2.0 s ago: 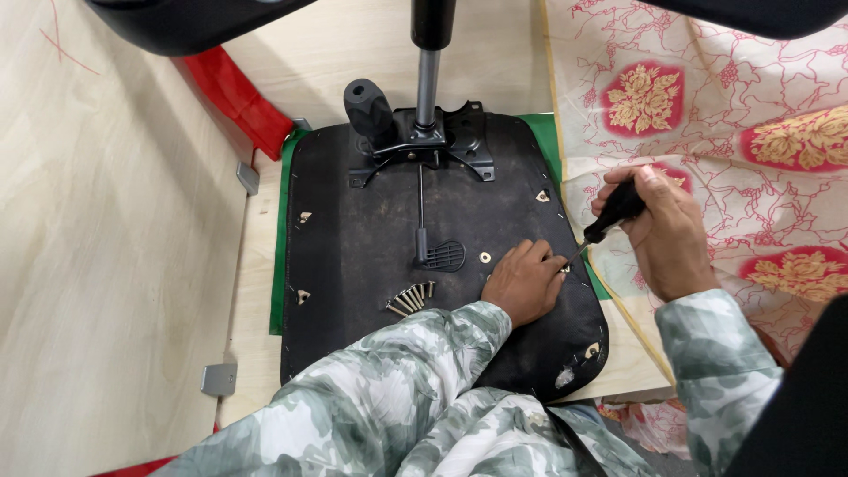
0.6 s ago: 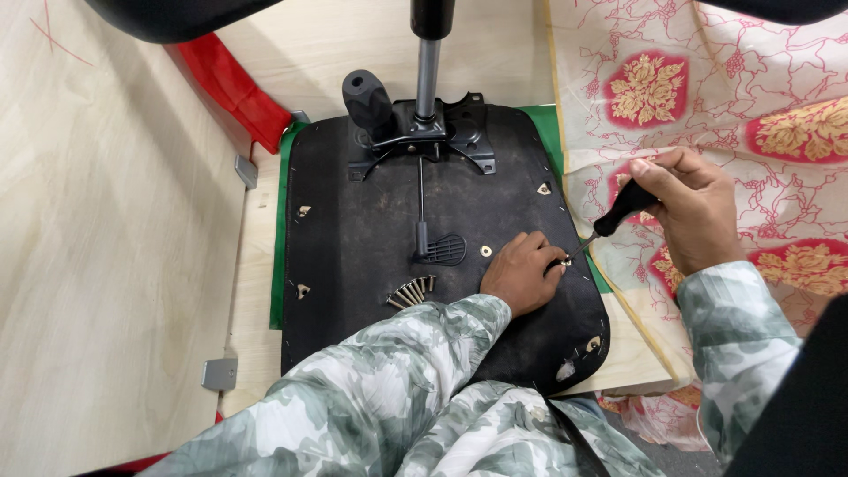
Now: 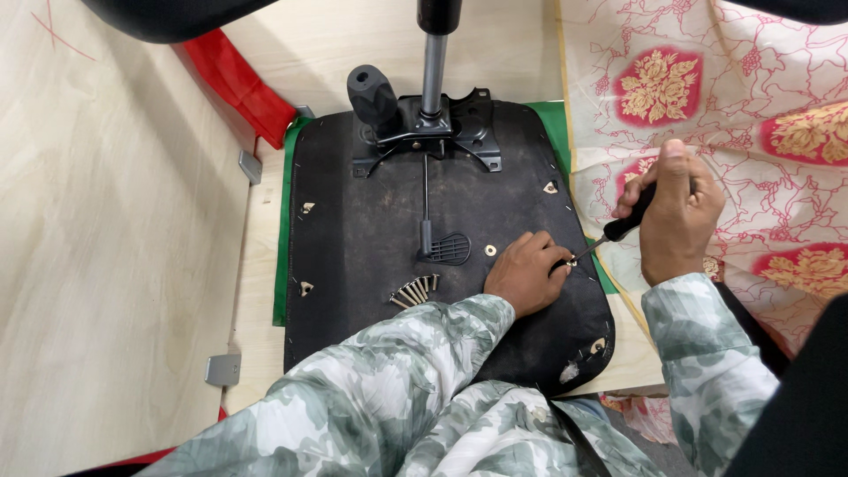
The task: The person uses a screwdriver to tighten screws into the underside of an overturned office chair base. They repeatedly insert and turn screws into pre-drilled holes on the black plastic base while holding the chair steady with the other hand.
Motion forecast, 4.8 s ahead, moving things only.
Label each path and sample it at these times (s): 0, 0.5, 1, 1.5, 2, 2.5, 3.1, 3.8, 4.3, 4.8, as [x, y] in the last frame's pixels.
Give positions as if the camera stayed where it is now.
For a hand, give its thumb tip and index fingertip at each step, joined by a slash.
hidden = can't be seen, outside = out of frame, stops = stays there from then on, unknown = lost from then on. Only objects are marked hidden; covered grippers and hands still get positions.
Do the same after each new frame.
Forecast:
right hand: [677, 146]/[649, 180] [637, 169]/[629, 186] [672, 137]/[646, 168] [668, 169]/[650, 174] [651, 152]/[645, 164] [682, 144]/[648, 165] [629, 166]/[648, 181] [675, 149]/[648, 155] [677, 163]/[670, 177] [712, 134]/[657, 180]

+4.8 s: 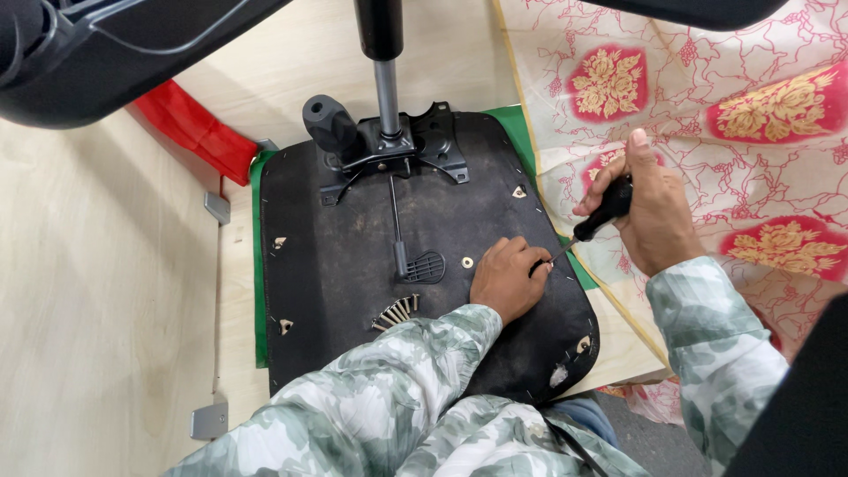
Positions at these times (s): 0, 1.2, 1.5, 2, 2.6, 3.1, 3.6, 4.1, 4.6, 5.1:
black-handled screwdriver: [596, 219] [597, 215] [594, 210] [589, 219] [597, 212] [579, 214] [585, 215] [579, 211] [573, 215] [580, 222]
right hand: [646, 134]/[605, 181] [622, 156]/[609, 180] [638, 145]/[607, 162] [597, 178]/[606, 188] [628, 140]/[614, 167] [604, 176]/[586, 174] [600, 161]/[592, 177] [612, 161]/[576, 174] [574, 177]/[590, 184] [592, 170]/[579, 180]

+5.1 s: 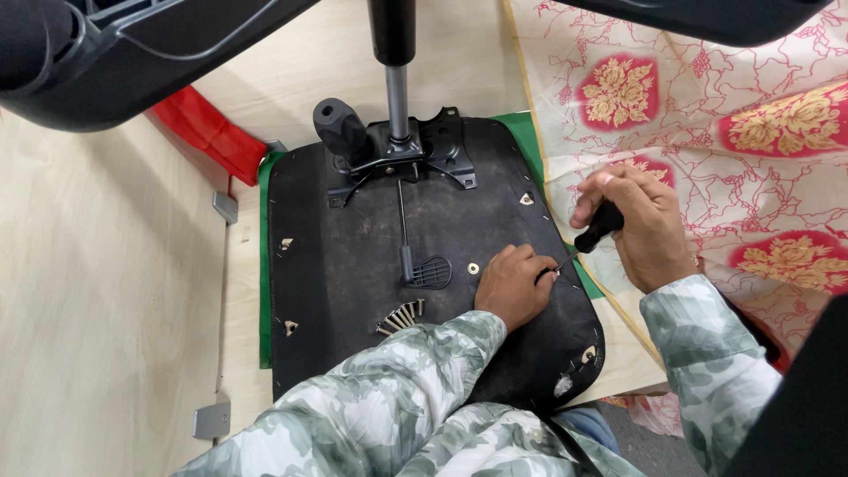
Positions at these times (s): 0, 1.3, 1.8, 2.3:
black-handled screwdriver: [595, 232] [590, 227] [597, 214] [596, 226]
right hand: [608, 180]/[595, 190] [604, 180]/[580, 177] [640, 150]/[607, 169] [608, 175]/[610, 192]

